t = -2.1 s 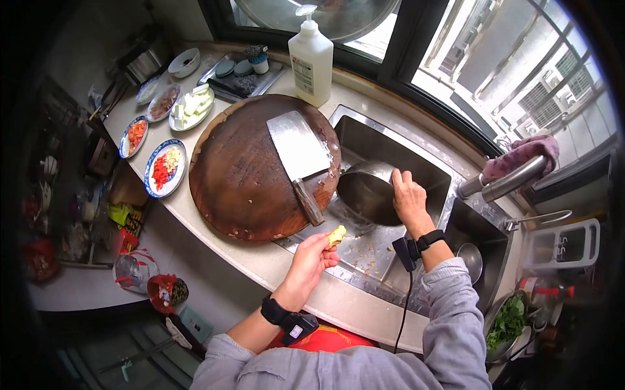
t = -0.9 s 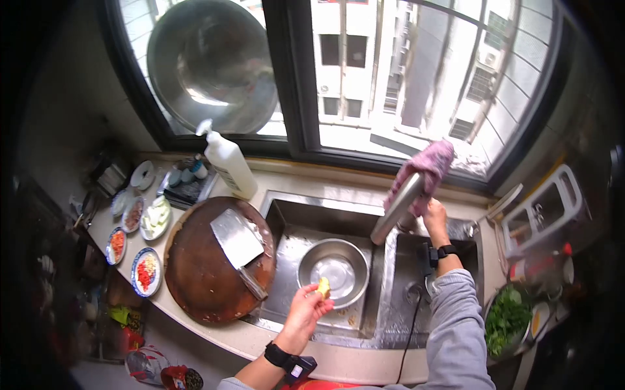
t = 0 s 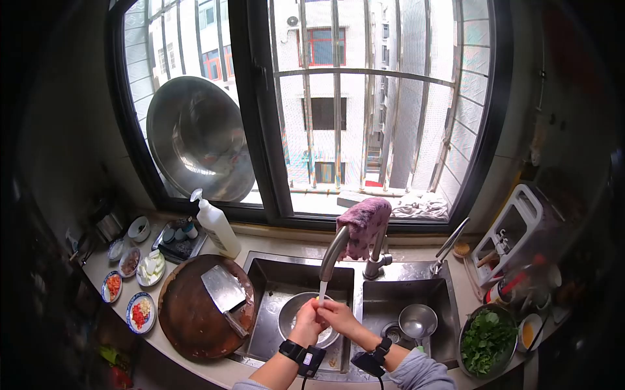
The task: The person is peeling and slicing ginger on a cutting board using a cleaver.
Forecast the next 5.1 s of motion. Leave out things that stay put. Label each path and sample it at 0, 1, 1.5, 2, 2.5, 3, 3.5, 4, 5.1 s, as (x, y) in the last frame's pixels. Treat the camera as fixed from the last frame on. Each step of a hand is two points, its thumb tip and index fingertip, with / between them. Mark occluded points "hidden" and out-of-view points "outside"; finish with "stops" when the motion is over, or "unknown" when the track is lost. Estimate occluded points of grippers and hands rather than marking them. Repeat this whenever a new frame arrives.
peeled yellow ginger piece: (319, 301) (311, 320) (277, 333) (239, 317) (199, 335) (245, 338) (253, 335) (240, 324) (196, 326)
stainless steel mixing bowl: (308, 321) (308, 321) (308, 321) (307, 321) (312, 317) (302, 320) (302, 312) (306, 306) (383, 335)
left hand: (316, 299)/(322, 296) (312, 323)/(314, 315) (279, 335)/(278, 328) (239, 322)/(234, 312) (199, 339)/(193, 327) (245, 341)/(242, 332) (252, 341)/(251, 331) (239, 329)/(238, 319) (198, 328)/(195, 320)
right hand: (317, 306)/(313, 303) (383, 267)/(385, 260) (378, 238)/(373, 240) (316, 346)/(318, 337) (323, 344)/(323, 343) (300, 323)/(305, 321) (307, 311)/(311, 311) (313, 315)/(328, 311) (393, 340)/(396, 346)

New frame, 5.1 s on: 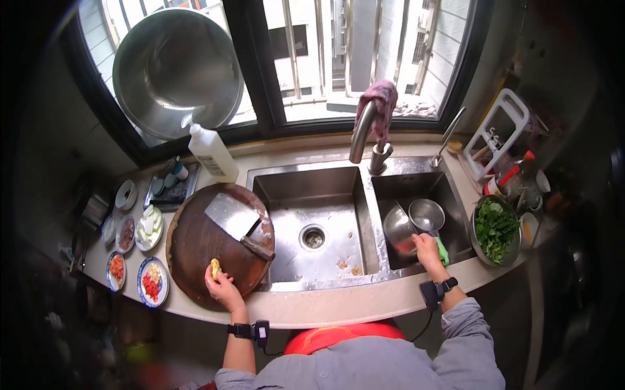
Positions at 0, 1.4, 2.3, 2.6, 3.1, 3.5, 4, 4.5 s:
stainless steel mixing bowl: (401, 230) (388, 226) stops
right hand: (414, 232)/(417, 239) (338, 240)/(342, 236) (335, 236)/(337, 242) (336, 237)/(336, 241) (336, 272)/(340, 276) (311, 262)/(314, 265) (292, 272)/(293, 272) (305, 216)/(298, 211)

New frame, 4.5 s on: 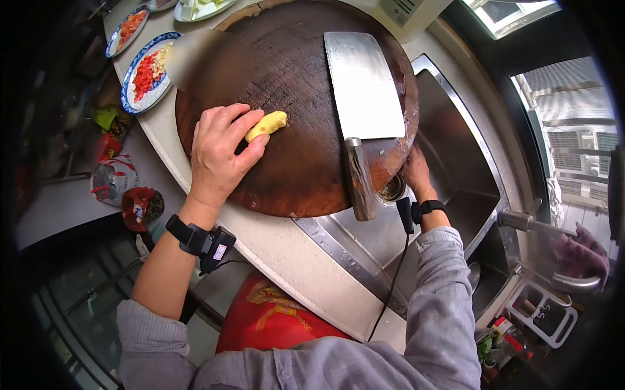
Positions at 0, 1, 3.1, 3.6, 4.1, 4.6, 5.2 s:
peeled yellow ginger piece: (267, 125) (261, 130) (262, 124) (265, 122) (295, 118) (324, 100) (340, 86)
round metal sink strainer basket: (392, 186) (392, 186) (392, 183) (390, 185) (413, 189) (440, 195) (124, 261)
left hand: (255, 132)/(257, 110) (257, 132)/(259, 110) (256, 132)/(258, 110) (259, 132)/(255, 112) (256, 136)/(249, 117) (222, 141)/(203, 125) (127, 250)/(135, 232)
right hand: (409, 157)/(407, 143) (400, 191)/(393, 182) (393, 193)/(391, 187) (402, 190)/(400, 180) (384, 194)/(394, 184) (427, 198)/(444, 186) (143, 261)/(120, 249)

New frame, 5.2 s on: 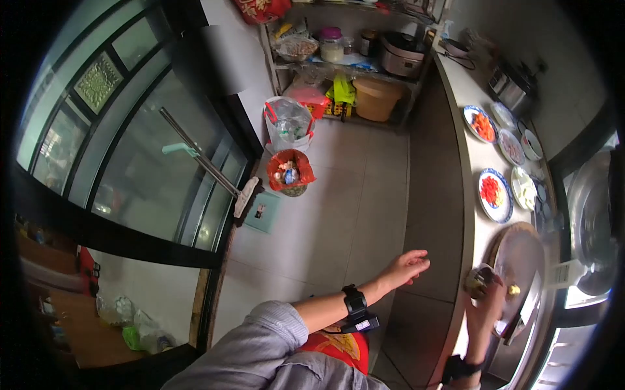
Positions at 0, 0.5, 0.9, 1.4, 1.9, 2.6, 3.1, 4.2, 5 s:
round metal sink strainer basket: (478, 283) (300, 155) (279, 147) (282, 161) (282, 173) (279, 125) (358, 164) (479, 349) (477, 346)
left hand: (426, 257)/(426, 250) (287, 150)/(303, 149) (280, 143)/(270, 144) (287, 163)/(279, 156) (287, 171)/(282, 172) (266, 117)/(277, 115) (347, 150)/(367, 158) (470, 307)/(469, 306) (505, 359)/(504, 357)
right hand: (472, 291)/(488, 278) (301, 164)/(309, 145) (326, 184)/(326, 176) (330, 199)/(331, 193) (335, 191)/(337, 185) (322, 147)/(321, 136) (357, 181)/(366, 167) (477, 353)/(481, 351) outside

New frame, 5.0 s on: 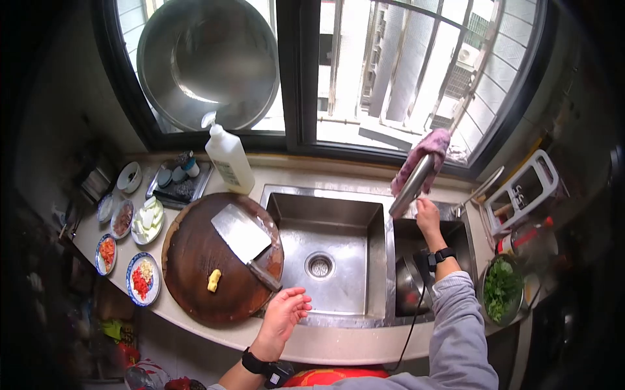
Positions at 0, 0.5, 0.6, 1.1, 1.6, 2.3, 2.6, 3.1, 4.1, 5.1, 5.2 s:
metal faucet lever handle: (419, 202) (417, 193) (417, 189) (417, 189) (421, 177) hidden hidden hidden (416, 211) hidden hidden
cleaver with wooden handle: (242, 237) (242, 237) (242, 237) (242, 237) (242, 237) (242, 237) (242, 237) (242, 237) (244, 228) (233, 277) (226, 287)
left hand: (297, 290)/(299, 285) (351, 249)/(352, 245) (357, 244)/(358, 239) (360, 228)/(368, 227) (362, 257)/(353, 246) (339, 251)/(326, 227) (305, 278)/(302, 256) (241, 283)/(230, 269) (218, 288)/(214, 273) (215, 294)/(211, 286) (216, 293)/(213, 286)
right hand: (411, 198)/(412, 198) (417, 180)/(415, 184) (411, 195)/(410, 197) (367, 233)/(361, 235) (423, 169)/(416, 168) (407, 193)/(411, 179) (366, 268)/(357, 244) (337, 292)/(325, 273) (271, 297)/(269, 275) (243, 307)/(242, 293) (240, 318)/(240, 304)

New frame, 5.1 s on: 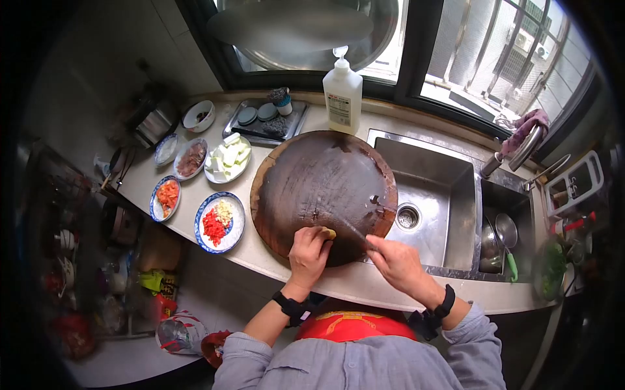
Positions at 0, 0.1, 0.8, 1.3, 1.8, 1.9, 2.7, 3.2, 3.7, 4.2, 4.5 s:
cleaver with wooden handle: (342, 222) (332, 232) (323, 231) (317, 229) (330, 243) (330, 242) (328, 237) (318, 231) (314, 226) (325, 233) (327, 231)
right hand: (372, 251)/(372, 235) (365, 263)/(366, 248) (360, 258)/(362, 249) (359, 256)/(361, 250) (373, 273)/(374, 264) (375, 269)/(377, 263) (370, 265)/(372, 260) (359, 259)/(355, 247) (350, 252)/(354, 248) (364, 261)/(359, 251) (362, 259)/(361, 251)

